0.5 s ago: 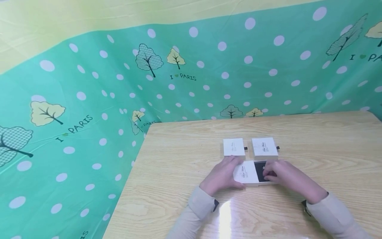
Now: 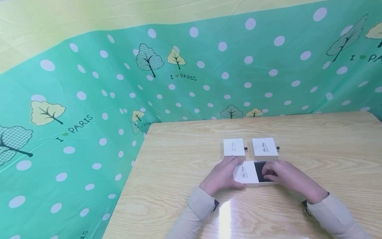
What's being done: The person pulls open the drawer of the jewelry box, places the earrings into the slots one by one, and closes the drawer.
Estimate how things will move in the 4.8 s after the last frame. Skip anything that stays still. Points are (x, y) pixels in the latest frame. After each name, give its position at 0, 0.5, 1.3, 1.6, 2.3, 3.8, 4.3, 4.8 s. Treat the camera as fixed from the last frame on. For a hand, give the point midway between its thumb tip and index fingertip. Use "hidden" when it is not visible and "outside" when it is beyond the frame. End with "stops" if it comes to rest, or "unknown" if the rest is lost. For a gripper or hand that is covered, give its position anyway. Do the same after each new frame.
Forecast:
right hand: (263, 179) (269, 168) (277, 170) (277, 172) (279, 175) (267, 177) (263, 177) (256, 176)

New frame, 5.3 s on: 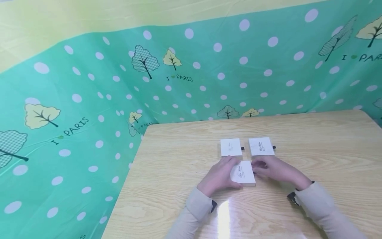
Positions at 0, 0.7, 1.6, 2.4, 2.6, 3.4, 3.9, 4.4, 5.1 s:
white jewelry box with sliding drawer: (243, 173) (243, 173) (237, 175) (221, 166) (217, 164) (204, 158) (201, 156) stops
left hand: (240, 175) (240, 177) (236, 177) (219, 169) (215, 166) (202, 159) (199, 156) stops
right hand: (250, 170) (247, 175) (241, 177) (225, 168) (220, 165) (208, 157) (205, 155) stops

